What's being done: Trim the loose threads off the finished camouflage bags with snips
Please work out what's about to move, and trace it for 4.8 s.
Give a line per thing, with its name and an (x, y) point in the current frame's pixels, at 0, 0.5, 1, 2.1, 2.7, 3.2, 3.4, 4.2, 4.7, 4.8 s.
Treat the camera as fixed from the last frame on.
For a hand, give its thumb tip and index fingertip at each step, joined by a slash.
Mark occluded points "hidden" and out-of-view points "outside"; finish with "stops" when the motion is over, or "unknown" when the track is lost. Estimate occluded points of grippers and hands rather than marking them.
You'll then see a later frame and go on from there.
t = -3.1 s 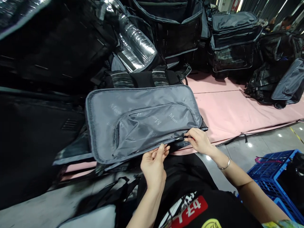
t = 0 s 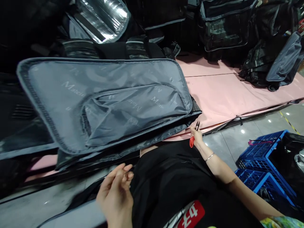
camouflage backpack: (114, 101) (126, 101) (139, 119) (147, 119) (146, 117) (137, 125) (133, 126) (134, 126) (136, 124) (137, 123)
red-handled thread snips: (195, 133) (197, 113) (203, 122) (215, 125) (165, 183) (137, 208) outside (135, 215) (136, 211) (141, 214)
left hand: (125, 169)/(122, 167) (86, 155)/(73, 148) (80, 183)/(85, 172) (47, 189)/(67, 181) (129, 202)/(131, 199) outside/(128, 225) outside outside stops
right hand: (191, 125)/(194, 129) (189, 108)/(191, 106) (195, 123)/(196, 120) (207, 121)/(208, 120) (161, 188)/(156, 181) (135, 215)/(128, 211) outside (136, 219)/(132, 213) (133, 222)/(134, 213) (136, 224)/(136, 216)

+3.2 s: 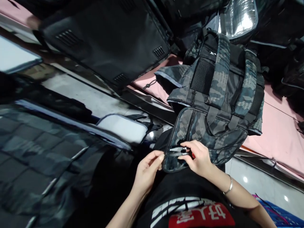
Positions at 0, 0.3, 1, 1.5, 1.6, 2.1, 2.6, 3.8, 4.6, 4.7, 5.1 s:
red-handled thread snips: (184, 151) (170, 161) (181, 154) (182, 152) (180, 157) (185, 155) (184, 168) (181, 155) (180, 156) (185, 153) (183, 149)
left hand: (164, 156)/(165, 157) (166, 162)/(164, 164) (165, 158)/(165, 161) (167, 158)/(166, 160) (167, 158)/(166, 160) (170, 164)/(167, 162) (170, 162)/(169, 160) (171, 164)/(169, 164) (171, 164)/(169, 165) (171, 162)/(169, 162) (173, 154)/(170, 151)
right hand: (182, 154)/(179, 147) (172, 155)/(165, 158) (182, 157)/(180, 151) (179, 157)/(179, 153) (176, 160)/(177, 156) (174, 159)/(179, 163) (181, 168)/(178, 173) (183, 157)/(180, 152) (183, 158)/(179, 154) (186, 154)/(183, 151) (183, 147)/(178, 144)

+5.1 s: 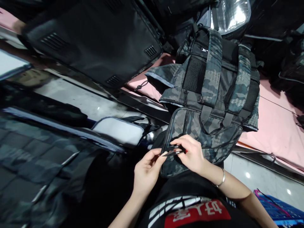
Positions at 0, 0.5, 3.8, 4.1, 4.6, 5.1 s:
camouflage backpack: (212, 98) (213, 100) (216, 92) (221, 95) (231, 86) (221, 85)
red-handled thread snips: (177, 150) (179, 154) (243, 129) (244, 127) (264, 132) (243, 146)
left hand: (167, 155)/(165, 153) (169, 158)/(167, 159) (209, 145)/(218, 142) (221, 127)/(227, 119) (222, 116)/(230, 115) (232, 131)/(240, 130)
right hand: (177, 147)/(171, 145) (178, 152)/(173, 157) (243, 128)/(242, 126) (242, 125)/(241, 125) (262, 130)/(259, 133) (244, 141)/(241, 141)

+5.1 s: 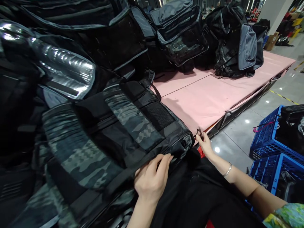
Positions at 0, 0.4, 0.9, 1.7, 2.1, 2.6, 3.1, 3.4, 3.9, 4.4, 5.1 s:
camouflage backpack: (112, 144) (112, 145) (112, 144) (111, 147) (110, 149) (111, 149) (108, 150) (108, 149) (107, 150) (104, 151) (113, 150)
red-handled thread snips: (201, 139) (193, 148) (184, 147) (186, 154) (183, 163) (179, 167) (183, 173) (171, 169) (176, 171) (174, 174) (174, 178)
right hand: (197, 136)/(197, 136) (189, 151)/(190, 146) (179, 150)/(180, 146) (181, 155)/(180, 153) (178, 169)/(180, 161) (175, 173)/(176, 168) (174, 167)/(175, 165) (158, 174)/(170, 174) (172, 177)/(173, 170) (171, 179)/(171, 176) (172, 184)/(171, 176)

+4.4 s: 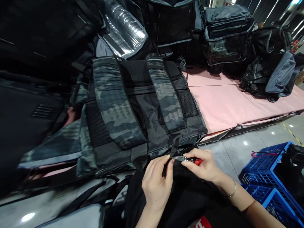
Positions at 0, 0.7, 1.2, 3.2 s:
red-handled thread snips: (188, 160) (187, 163) (168, 169) (205, 142)
left hand: (172, 162)/(173, 156) (153, 177)/(158, 168) (155, 176)/(157, 172) (119, 157)/(107, 129)
right hand: (184, 163)/(184, 160) (184, 168)/(184, 160) (164, 175)/(162, 170) (199, 140)/(199, 140)

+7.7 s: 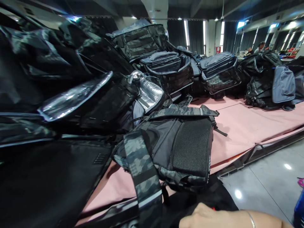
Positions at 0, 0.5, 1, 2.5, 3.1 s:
camouflage backpack: (164, 149) (166, 154) (169, 171) (167, 173) (166, 174)
red-handled thread snips: hidden (185, 152) (185, 209) (181, 153) (181, 155)

